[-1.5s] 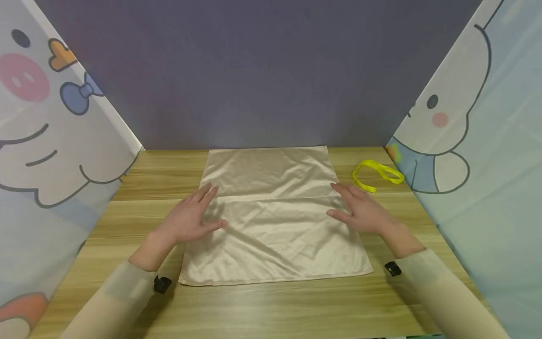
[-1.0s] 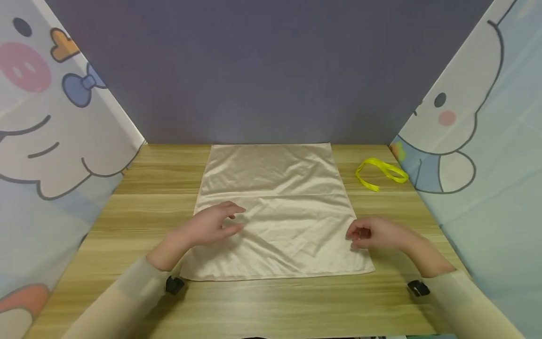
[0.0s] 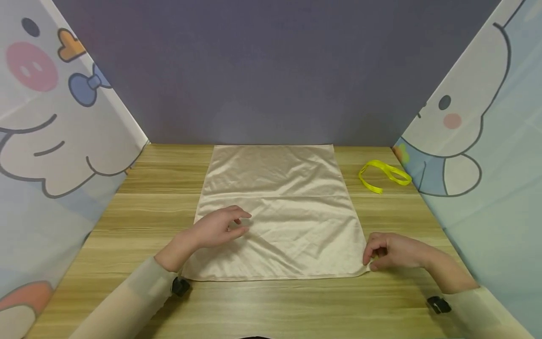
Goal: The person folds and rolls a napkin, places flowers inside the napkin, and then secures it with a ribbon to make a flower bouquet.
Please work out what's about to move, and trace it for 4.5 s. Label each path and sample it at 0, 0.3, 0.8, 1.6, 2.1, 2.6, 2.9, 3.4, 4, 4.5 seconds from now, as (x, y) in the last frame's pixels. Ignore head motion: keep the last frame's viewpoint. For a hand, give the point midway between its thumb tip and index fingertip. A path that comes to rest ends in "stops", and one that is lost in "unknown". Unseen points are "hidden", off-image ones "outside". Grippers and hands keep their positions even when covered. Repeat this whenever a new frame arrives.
beige satin napkin: (276, 211) (277, 210) (274, 209) (266, 203) (263, 200) (261, 197) (260, 195) (255, 191) (250, 186) (244, 185)
left hand: (246, 228) (247, 228) (256, 232) (285, 250) (272, 233) (256, 219) (244, 213) (228, 203) (213, 191) (202, 188)
right hand: (373, 271) (370, 264) (355, 228) (334, 187) (322, 171) (305, 154) (294, 142) (277, 122) (252, 108) (236, 108)

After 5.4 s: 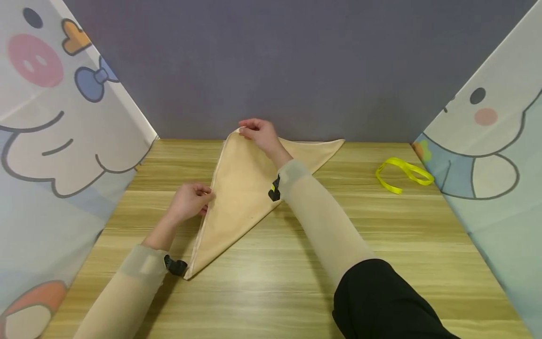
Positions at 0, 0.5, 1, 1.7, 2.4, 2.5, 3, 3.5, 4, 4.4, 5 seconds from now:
left hand: (209, 197) (208, 195) (207, 196) (206, 196) (210, 197) (210, 197) (211, 198) (226, 217) (231, 209) (232, 215) (238, 217)
right hand: (236, 124) (237, 149) (244, 170) (242, 170) (241, 171) (242, 171) (259, 173) unknown

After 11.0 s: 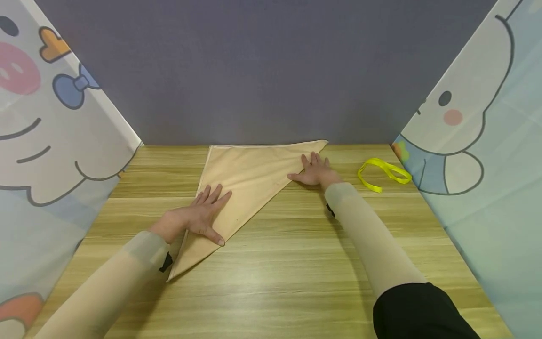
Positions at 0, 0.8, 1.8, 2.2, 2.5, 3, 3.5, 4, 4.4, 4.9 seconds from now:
beige satin napkin: (235, 190) (235, 190) (241, 191) (252, 191) stops
right hand: (296, 163) (311, 156) (318, 156) (327, 157) (330, 156) (328, 152) (300, 184) (243, 230) (213, 255) (215, 266)

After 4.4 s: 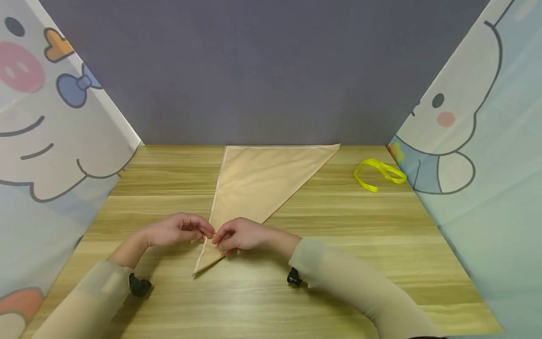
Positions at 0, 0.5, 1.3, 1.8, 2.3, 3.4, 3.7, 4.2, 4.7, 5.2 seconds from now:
left hand: (200, 238) (200, 237) (202, 237) (205, 233) (205, 233) (204, 253) (206, 244) (208, 237) (212, 234) (210, 240)
right hand: (212, 251) (213, 262) (216, 251) (215, 251) (217, 252) (219, 256) (220, 256) (221, 250) stops

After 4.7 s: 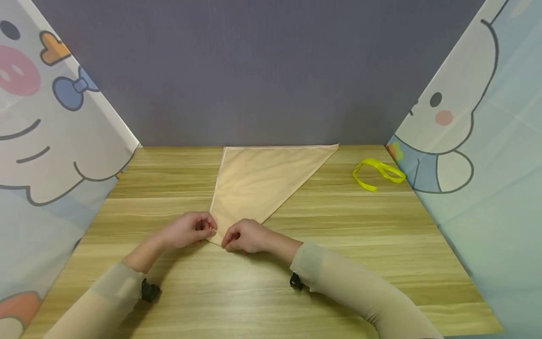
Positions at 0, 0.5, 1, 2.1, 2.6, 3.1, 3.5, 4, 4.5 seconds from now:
left hand: (210, 236) (208, 242) (209, 240) (214, 228) (215, 229) (212, 232) (214, 231) (216, 229) (217, 227)
right hand: (220, 254) (222, 255) (223, 255) (228, 245) (228, 249) (228, 249) (227, 251) (228, 251) (230, 245)

